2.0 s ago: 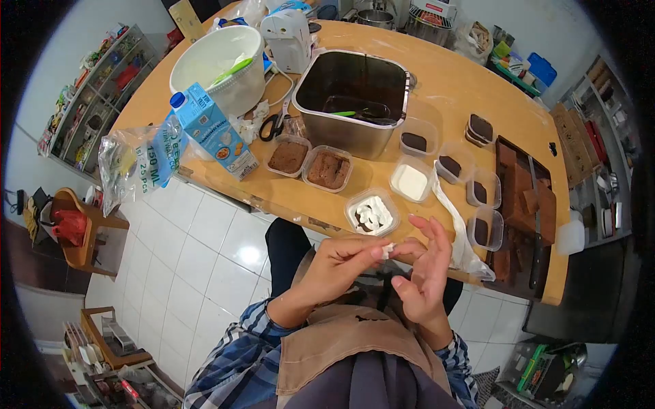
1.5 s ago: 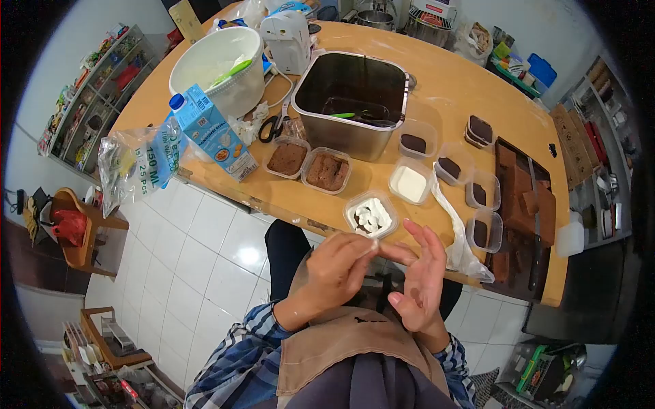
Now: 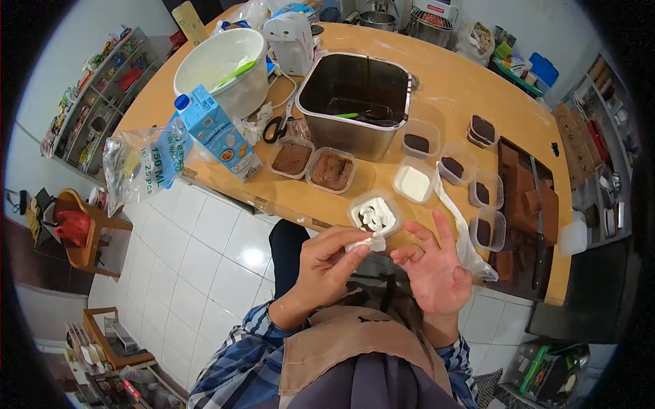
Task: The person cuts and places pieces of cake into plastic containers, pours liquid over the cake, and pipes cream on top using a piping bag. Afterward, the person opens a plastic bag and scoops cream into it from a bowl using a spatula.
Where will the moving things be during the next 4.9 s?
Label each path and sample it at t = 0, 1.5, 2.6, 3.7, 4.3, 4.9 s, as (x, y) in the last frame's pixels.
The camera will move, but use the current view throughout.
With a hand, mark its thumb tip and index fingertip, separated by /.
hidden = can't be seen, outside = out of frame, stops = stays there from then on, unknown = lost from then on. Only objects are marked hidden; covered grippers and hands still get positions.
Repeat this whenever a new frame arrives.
small crumpled white tissue: (370, 243) (378, 247) (374, 264) (351, 264) (248, 230) hidden
left hand: (364, 251)/(368, 236) (378, 255)/(375, 256) (367, 277)/(368, 256) (350, 269)/(359, 258) (242, 228)/(245, 225) (190, 166)/(186, 162)
right hand: (460, 269)/(438, 208) (384, 264)/(385, 247) (385, 270)/(386, 264) (362, 270)/(371, 243) (385, 266)/(397, 243) (492, 270)/(503, 263)

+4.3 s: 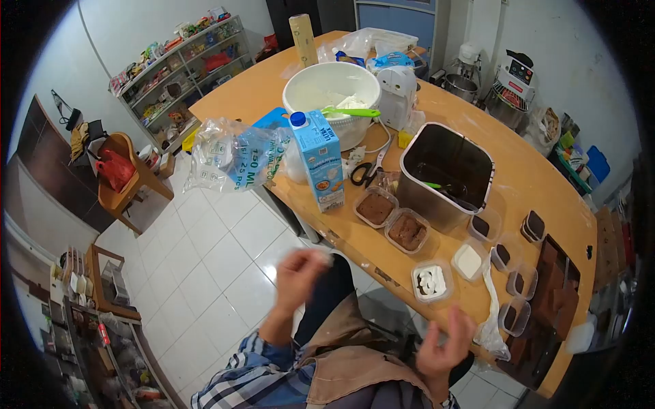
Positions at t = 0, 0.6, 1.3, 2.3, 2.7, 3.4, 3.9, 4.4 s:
clear plastic piping bag: (492, 322) (492, 322) (493, 321) (502, 349) (506, 367) (493, 344) (479, 316) (515, 294)
left hand: (320, 257)/(322, 255) (270, 175)/(267, 170) (443, 339)/(453, 322) (473, 345)/(476, 342) (471, 343)/(475, 348) (457, 306)/(460, 312) (466, 293)/(470, 298) (498, 300)/(502, 279)
right hand: (432, 325)/(451, 309) (511, 349)/(521, 344) (492, 350)/(501, 343) (522, 363)/(531, 359) (547, 378)/(553, 372) (529, 339)/(521, 324) (504, 338)/(508, 330) (530, 307)/(532, 300)

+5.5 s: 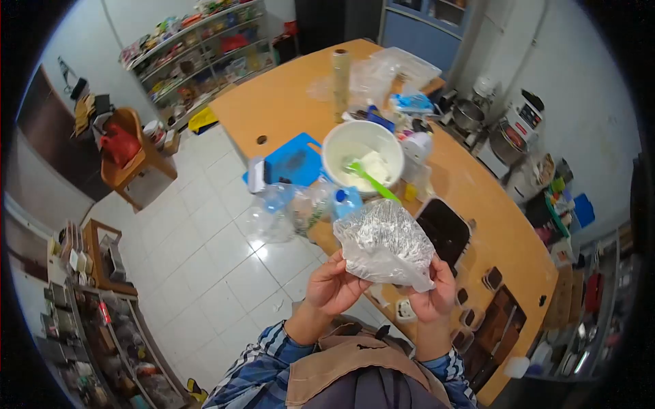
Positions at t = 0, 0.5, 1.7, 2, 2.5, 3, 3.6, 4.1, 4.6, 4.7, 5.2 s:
clear plastic piping bag: (385, 245) (310, 225) (295, 148) (289, 142) (297, 140) (290, 113) (281, 131) (273, 135) (270, 144) (270, 147) (268, 162)
left hand: (341, 263)/(362, 237) (262, 232)/(279, 226) (247, 148)/(286, 140) (229, 134)/(258, 123) (295, 167)/(302, 136) (291, 134)/(290, 110) (294, 159)/(301, 150) (293, 148)/(295, 136) (277, 146)/(282, 136) (272, 148)/(277, 140) (270, 157)/(277, 151)
right hand: (435, 258)/(424, 243) (354, 191)/(342, 188) (346, 149)/(333, 128) (352, 154)/(331, 131) (333, 139)/(325, 122) (291, 138)/(294, 120) (284, 134)/(285, 122) (271, 158)/(270, 147) (272, 173)/(268, 163) (271, 176)/(267, 166) (366, 160)/(379, 152)

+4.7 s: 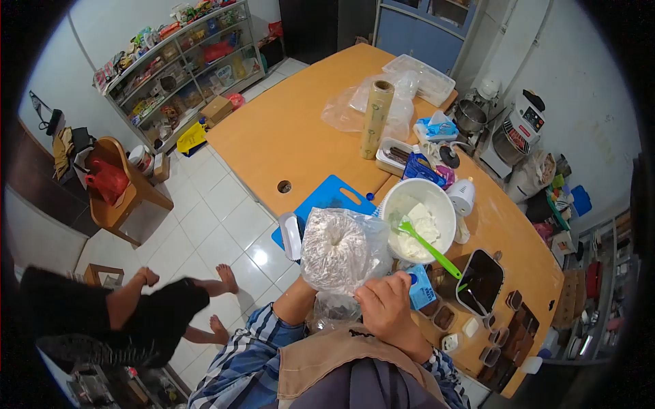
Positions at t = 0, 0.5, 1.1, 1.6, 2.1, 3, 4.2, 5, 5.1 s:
clear plastic piping bag: (341, 248) (324, 247) (332, 230) (362, 193) (378, 197) (374, 203) (388, 209) (402, 211) (399, 211)
green spatula: (431, 249) (432, 241) (452, 229) (462, 232) (455, 233) (484, 244) (500, 228) (509, 217) (506, 217)
left hand: (334, 239)/(335, 223) (327, 241)/(331, 232) (346, 223)/(342, 216) (380, 187)/(374, 177) (397, 205)/(393, 194) (392, 203)/(390, 190) (407, 237)/(409, 207) (421, 245)/(424, 211) (419, 243)/(422, 210)
right hand: (361, 298)/(360, 293) (443, 251)/(454, 240) (460, 254)/(460, 251) (463, 262)/(466, 259) (453, 252)/(454, 262) (482, 269)/(479, 270) (499, 243)/(502, 242) (493, 238)/(496, 229) (492, 235)/(494, 227)

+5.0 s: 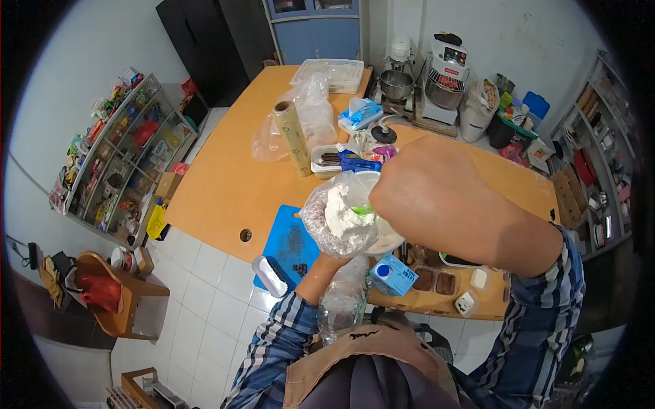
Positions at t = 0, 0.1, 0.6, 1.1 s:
green spatula: (363, 210) (360, 211) (367, 195) (363, 198)
left hand: (371, 239)/(359, 206) (369, 237)/(356, 206) (362, 232)/(351, 199) (358, 230)/(342, 200)
right hand: (408, 214)/(408, 203) (406, 212)/(405, 202) (410, 190)/(422, 181) (410, 197)/(416, 191)

